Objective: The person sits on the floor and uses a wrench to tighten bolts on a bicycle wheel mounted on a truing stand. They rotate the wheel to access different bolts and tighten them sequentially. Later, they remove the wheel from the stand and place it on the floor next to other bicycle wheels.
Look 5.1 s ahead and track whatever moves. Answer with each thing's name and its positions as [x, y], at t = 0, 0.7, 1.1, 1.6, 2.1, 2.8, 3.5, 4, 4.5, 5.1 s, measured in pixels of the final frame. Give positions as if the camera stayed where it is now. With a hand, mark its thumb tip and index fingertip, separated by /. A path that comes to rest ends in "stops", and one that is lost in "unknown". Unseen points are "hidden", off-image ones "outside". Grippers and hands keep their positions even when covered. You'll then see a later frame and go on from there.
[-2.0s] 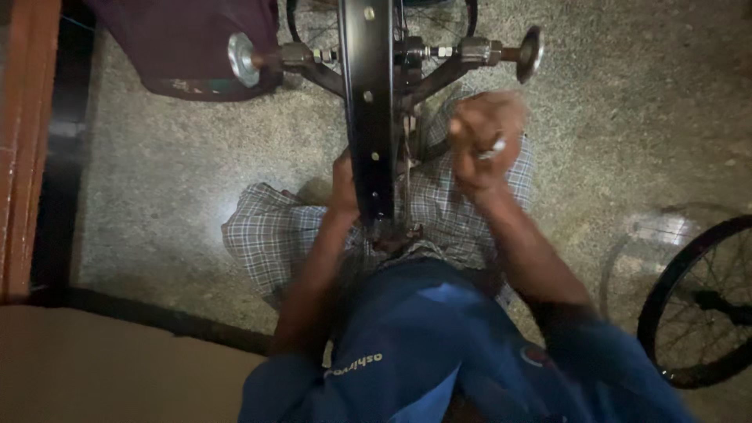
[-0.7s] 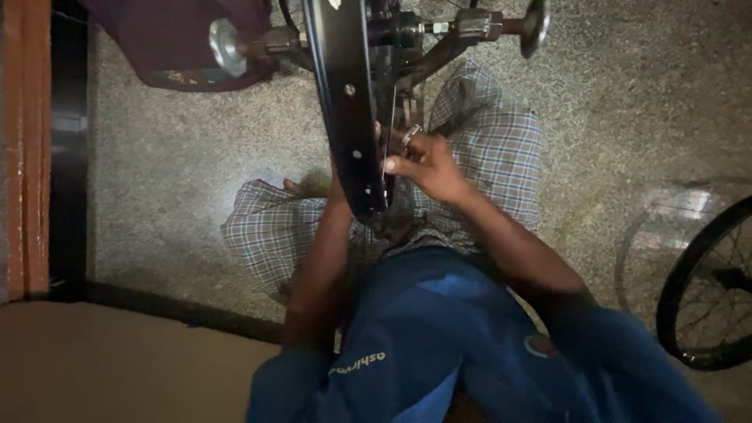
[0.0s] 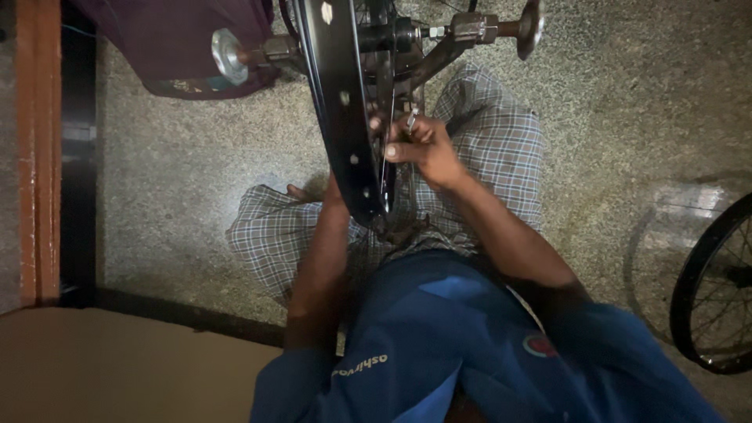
black spoked bicycle wheel: [350, 82] [342, 81] [343, 83] [347, 80] [344, 79] [337, 79] [350, 77] [343, 81] [345, 82] [333, 89]
small silver ring spoke wrench: [411, 121] [400, 125] [425, 110] [404, 121] [416, 105] [401, 119] [411, 110] [410, 111] [410, 115] [426, 150]
left hand: [374, 136]/[374, 109] [366, 157]/[363, 132] [361, 143]/[362, 124] [367, 157]/[367, 142] [368, 141]/[373, 118] [374, 162]/[367, 135] [380, 154]/[379, 139] [353, 140]/[365, 124] [356, 148]/[368, 128] [363, 135]/[381, 130]
right hand: [388, 151]/[391, 147] [379, 156]/[371, 125] [392, 133]/[391, 122] [382, 148]/[374, 130] [394, 127]/[389, 91] [379, 161]/[372, 132] [380, 148]/[378, 131] [387, 142]/[379, 118] [386, 150]/[382, 130] [417, 154]/[419, 156]

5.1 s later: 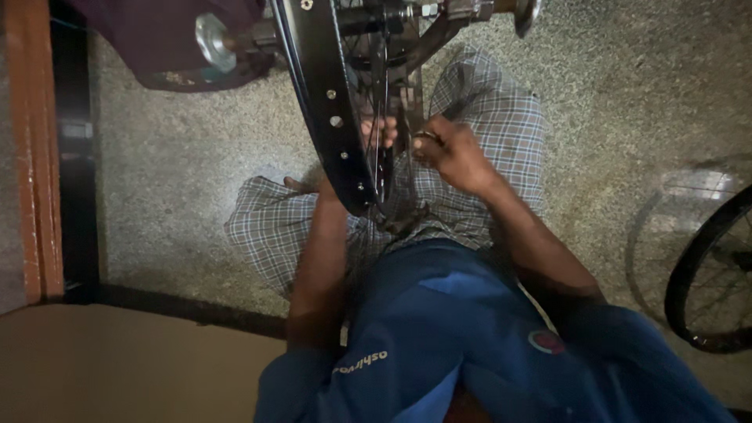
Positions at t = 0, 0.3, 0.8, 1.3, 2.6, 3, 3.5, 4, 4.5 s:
black spoked bicycle wheel: [331, 78] [336, 94] [349, 95] [378, 94] [357, 105] [352, 106] [355, 108] [358, 108] [352, 104]
small silver ring spoke wrench: [428, 139] [403, 140] [391, 142] hidden hidden hidden hidden hidden hidden
left hand: [363, 125]/[381, 119] [361, 123]/[382, 110] [367, 160]/[356, 138] [360, 139]/[364, 130] [375, 165]/[375, 151] [369, 180]/[382, 152] [378, 163]/[386, 146] [393, 147]/[382, 150] [394, 160]/[374, 160]
right hand: [419, 143]/[421, 145] [406, 137]/[395, 126] [390, 126]/[382, 116] [401, 138]/[385, 138] [396, 187]/[388, 172] [391, 185]/[386, 170] [394, 181]/[388, 164] [395, 181]/[393, 168] [396, 182]/[393, 170]

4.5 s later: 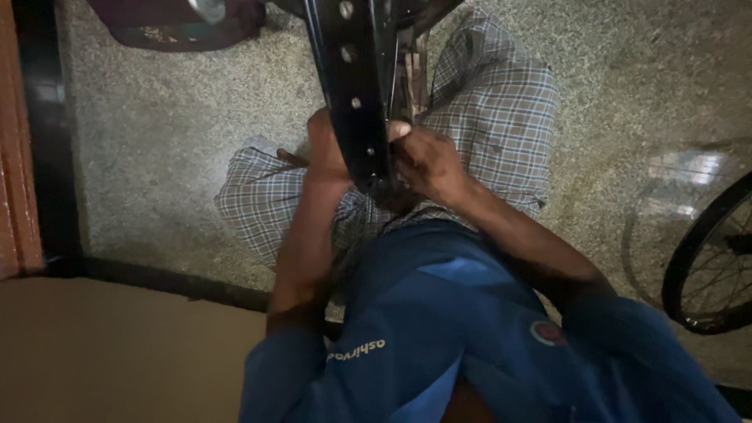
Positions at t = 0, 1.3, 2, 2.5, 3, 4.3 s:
black spoked bicycle wheel: [355, 71] [357, 58] [334, 55] [337, 55] [335, 50] [330, 38]
small silver ring spoke wrench: hidden hidden [389, 106] [420, 114] hidden hidden
left hand: [398, 133]/[377, 133] [371, 149]/[387, 124] [349, 105]/[353, 104] [377, 102]/[368, 71] [363, 115]/[366, 105] [327, 100]/[359, 86]
right hand: [399, 157]/[397, 143] [402, 157]/[398, 149] [392, 102]/[379, 94] [411, 71]/[414, 100] [375, 120]/[369, 81] [381, 127]/[378, 101]

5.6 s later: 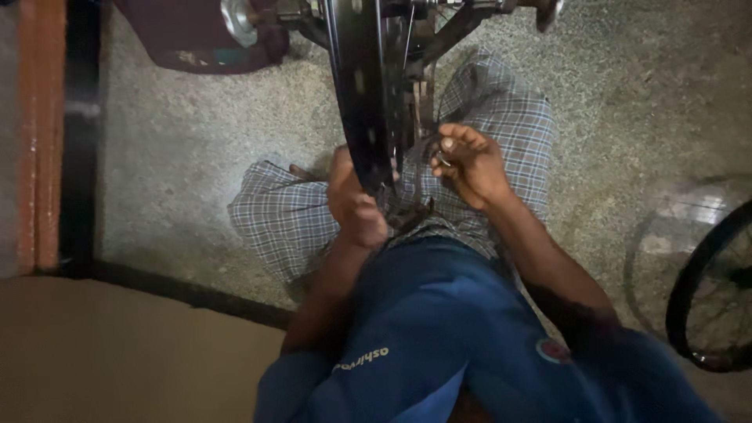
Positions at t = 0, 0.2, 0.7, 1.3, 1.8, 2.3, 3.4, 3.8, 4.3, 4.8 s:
black spoked bicycle wheel: [362, 76] [350, 82] [332, 68] [308, 34] [297, 34] [305, 25] [301, 18] [294, 26] [315, 37] [345, 43]
small silver ring spoke wrench: [443, 157] [443, 130] [439, 97] hidden hidden hidden hidden hidden hidden hidden
left hand: [373, 177]/[386, 145] [354, 160]/[376, 144] [343, 153]/[350, 137] [308, 143]/[269, 80] [316, 142]/[265, 71] [327, 140]/[279, 76] [329, 151]/[280, 93] [320, 150]/[273, 89] [333, 136]/[294, 71] [312, 168]/[321, 133]
right hand: [445, 143]/[440, 132] [450, 137]/[446, 111] [447, 107]/[437, 93] [365, 74]/[337, 52] [335, 79]/[331, 62] [359, 79]/[371, 49] [384, 125]/[358, 93] [357, 120]/[354, 98] [370, 108]/[362, 85] [362, 145]/[374, 129]

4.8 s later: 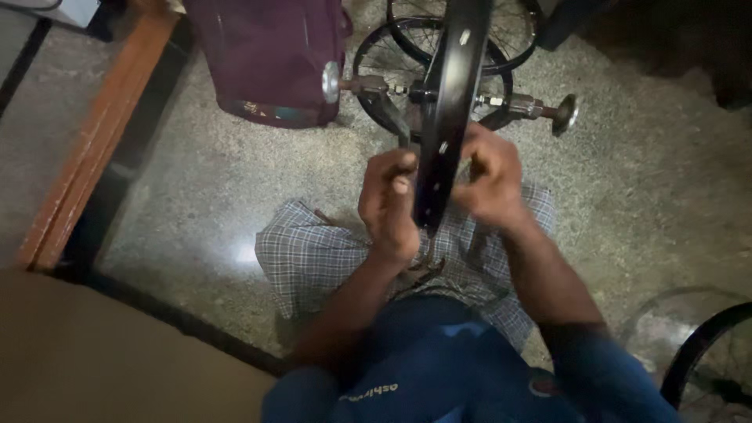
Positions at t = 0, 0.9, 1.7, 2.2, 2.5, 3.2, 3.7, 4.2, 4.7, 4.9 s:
black spoked bicycle wheel: [449, 103] [413, 156] [420, 160] [410, 151] [411, 150] [410, 148] [408, 146] [418, 149] [410, 147] [417, 149]
small silver ring spoke wrench: hidden [427, 218] [459, 224] hidden hidden hidden hidden hidden hidden hidden
left hand: [400, 181]/[412, 159] [429, 222]/[429, 216] [433, 219]/[429, 207] [413, 215]/[415, 215] [414, 214]/[411, 213] [422, 199]/[425, 178] [379, 185]/[400, 184] [416, 203]/[429, 196] [420, 194]/[425, 180] [394, 191]/[418, 190]
right hand: [432, 179]/[448, 167] [429, 231]/[432, 211] [464, 214]/[453, 209] [424, 208]/[429, 182] [420, 212]/[421, 188] [428, 204]/[430, 181] [426, 215]/[423, 202] [431, 208]/[428, 183] [427, 197]/[433, 166] [430, 201]/[425, 183]

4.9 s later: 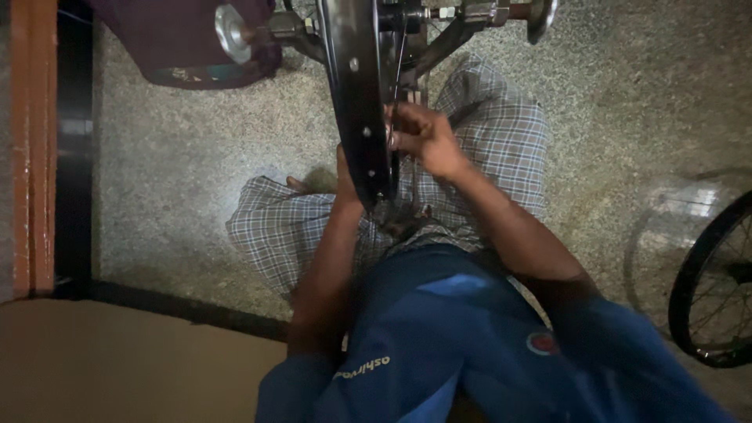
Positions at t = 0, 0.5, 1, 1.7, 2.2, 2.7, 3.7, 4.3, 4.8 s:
black spoked bicycle wheel: [360, 80] [352, 78] [357, 83] [377, 81] [374, 83] [373, 87] [378, 95] stops
small silver ring spoke wrench: hidden hidden [443, 119] [433, 116] [443, 92] [434, 94] [428, 95] [427, 94] hidden
left hand: [349, 137]/[376, 128] [364, 134]/[381, 117] [330, 60]/[338, 13] [350, 159]/[352, 160] [360, 146]/[362, 142] [358, 164]/[358, 159] [356, 170]/[358, 161] [366, 157]/[355, 138] [359, 83]/[353, 71]
right hand: [390, 139]/[380, 119] [386, 135]/[380, 107] [443, 101]/[444, 98] [438, 103]/[435, 97] [442, 96]/[441, 81] [408, 112]/[424, 68] [403, 108]/[416, 69] [401, 101]/[417, 68] [421, 96]/[430, 71]

